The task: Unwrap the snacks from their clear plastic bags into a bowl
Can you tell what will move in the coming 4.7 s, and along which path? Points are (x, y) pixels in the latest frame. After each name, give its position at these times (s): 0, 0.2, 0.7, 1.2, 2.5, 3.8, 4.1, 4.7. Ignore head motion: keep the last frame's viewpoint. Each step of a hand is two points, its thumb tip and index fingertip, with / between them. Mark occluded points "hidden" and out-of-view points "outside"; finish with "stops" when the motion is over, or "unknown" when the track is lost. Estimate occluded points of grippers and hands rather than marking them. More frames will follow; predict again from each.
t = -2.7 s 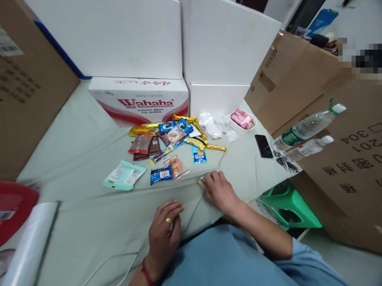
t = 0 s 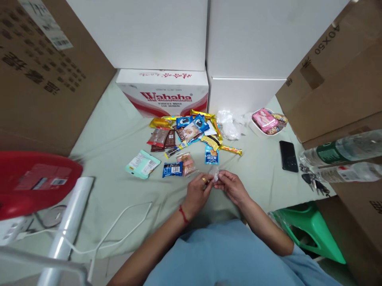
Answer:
clear plastic wrap sheet: (215, 174) (212, 177) (207, 173) (203, 172) (202, 175) (209, 178) (207, 178) (204, 176)
left hand: (213, 180)/(216, 180) (209, 180)/(210, 182) (203, 177)/(202, 180) (200, 179)/(198, 183) (189, 169)/(186, 174) (195, 176)/(191, 177) (194, 174)/(190, 177) (193, 178)/(185, 172)
right hand: (218, 175)/(216, 178) (213, 176)/(213, 180) (212, 176)/(212, 179) (212, 178)/(212, 179) (228, 175)/(227, 176) (227, 167)/(226, 170) (223, 172)/(219, 171) (215, 185)/(216, 174)

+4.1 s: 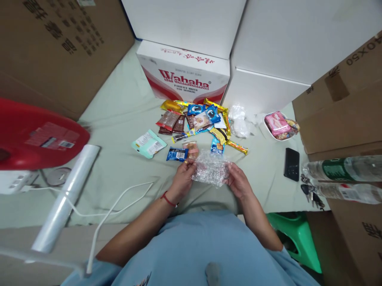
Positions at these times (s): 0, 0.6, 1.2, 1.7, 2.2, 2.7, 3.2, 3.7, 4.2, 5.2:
clear plastic wrap sheet: (210, 169) (208, 167) (205, 172) (202, 174) (196, 171) (206, 174) (200, 173) (197, 174) (205, 170) (211, 187)
left hand: (199, 163)/(194, 165) (197, 166)/(190, 159) (190, 167)/(186, 169) (183, 173)/(178, 175) (166, 179)/(163, 178) (190, 166)/(184, 172) (182, 163)/(181, 177) (194, 179)/(190, 176) (180, 170)/(177, 172) (209, 181)/(205, 184)
right hand: (228, 167)/(223, 165) (218, 177)/(220, 167) (224, 179)/(226, 170) (219, 177)/(220, 165) (221, 163)/(222, 165) (226, 168)/(227, 161) (200, 181)/(197, 179) (201, 173)/(201, 175) (236, 169)/(236, 170) (219, 180)/(218, 178)

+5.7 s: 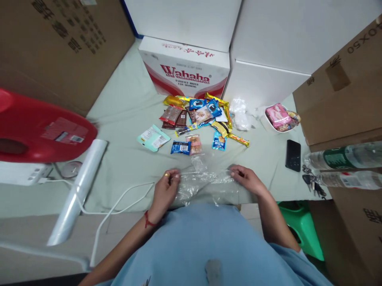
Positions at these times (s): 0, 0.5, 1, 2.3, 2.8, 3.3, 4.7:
clear plastic wrap sheet: (204, 181) (207, 181) (211, 176) (213, 173) (213, 170) (219, 174) (220, 177)
blue Oreo packet: (214, 108) (214, 108) (214, 108) (212, 104) (230, 122) stops
left hand: (178, 176)/(178, 173) (199, 165)/(196, 169) (174, 154)/(176, 160) (205, 173)/(209, 160) (205, 173)/(207, 158) (200, 164)/(202, 151) (210, 174)/(216, 163)
right hand: (232, 172)/(230, 170) (212, 163)/(210, 164) (235, 151)/(235, 154) (206, 116)/(204, 113) (219, 146)/(216, 132) (240, 192)/(239, 177) (250, 144)/(246, 143)

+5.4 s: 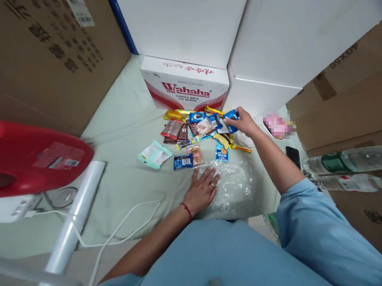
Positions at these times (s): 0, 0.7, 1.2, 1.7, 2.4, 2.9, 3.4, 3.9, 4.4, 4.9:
clear plastic wrap sheet: (227, 188) (227, 188) (227, 188) (227, 188) (227, 188) (227, 188) (223, 191) (226, 177) (223, 173) (223, 175)
blue Oreo packet: (231, 120) (195, 118) (202, 115) (237, 173) (217, 174) (220, 172) (222, 173) (222, 173) (218, 173) (223, 178)
left hand: (217, 189)/(221, 176) (217, 189)/(221, 176) (214, 186)/(217, 172) (210, 182)/(212, 169) (201, 185)/(206, 172) (193, 207)/(210, 197) (200, 212)/(208, 210) (211, 169)/(211, 169) (210, 161)/(210, 160) (219, 184)/(225, 178)
right hand: (223, 122)/(229, 116) (195, 125)/(194, 111) (204, 124)/(203, 112) (236, 179)/(235, 167) (219, 181)/(218, 170) (221, 179)/(219, 167) (237, 207)/(232, 202) (235, 169)/(232, 170) (227, 172)/(221, 169) (221, 168)/(217, 169)

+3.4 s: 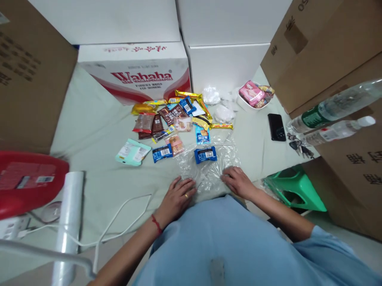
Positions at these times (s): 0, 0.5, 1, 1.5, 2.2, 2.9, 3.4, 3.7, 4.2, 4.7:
clear plastic wrap sheet: (209, 171) (208, 157) (204, 154) (205, 156) (207, 156) (201, 154) (199, 152) (207, 151) (213, 157) (204, 150)
left hand: (191, 195)/(198, 191) (191, 153)/(193, 154) (190, 146)/(191, 145) (202, 165)/(207, 158) (203, 163)/(208, 158) (184, 161)/(188, 157) (195, 150)/(188, 152) (205, 158)/(207, 157) (209, 164)/(213, 162) (210, 170)/(214, 173)
right hand: (225, 182)/(220, 179) (215, 147)/(214, 149) (207, 152)/(201, 151) (203, 150)/(199, 152) (206, 141)/(206, 143) (208, 163)/(198, 162) (209, 162)/(200, 164) (207, 163)/(200, 163) (226, 160)/(225, 154) (205, 147)/(203, 148)

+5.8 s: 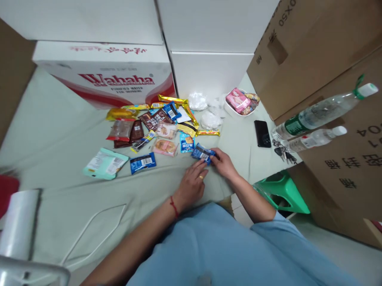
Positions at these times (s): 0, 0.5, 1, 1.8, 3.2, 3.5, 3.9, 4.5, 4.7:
clear plastic wrap sheet: (204, 154) (255, 76) (244, 92) (247, 89) hidden hidden hidden hidden hidden
blue Oreo packet: (204, 154) (255, 76) (244, 92) (247, 89) hidden hidden hidden hidden hidden
white bowl with pink snack packets: (241, 103) (241, 103) (241, 103) (243, 101) (248, 75) stops
folded clear plastic wrap: (220, 110) (220, 110) (220, 110) (220, 110) (220, 110) (221, 104) (225, 93) (178, 166) (174, 165)
left hand: (200, 182)/(211, 173) (159, 207)/(167, 196) (158, 205)/(164, 197) (160, 204)/(164, 196) (157, 209)/(162, 199) (159, 205)/(163, 198) (147, 209)/(150, 203) (174, 169)/(177, 168) (159, 166)/(162, 168)
right hand: (211, 155)/(208, 152) (270, 69)/(258, 73) (244, 87)/(246, 89) (237, 114)/(238, 109) (247, 84)/(247, 84) unknown

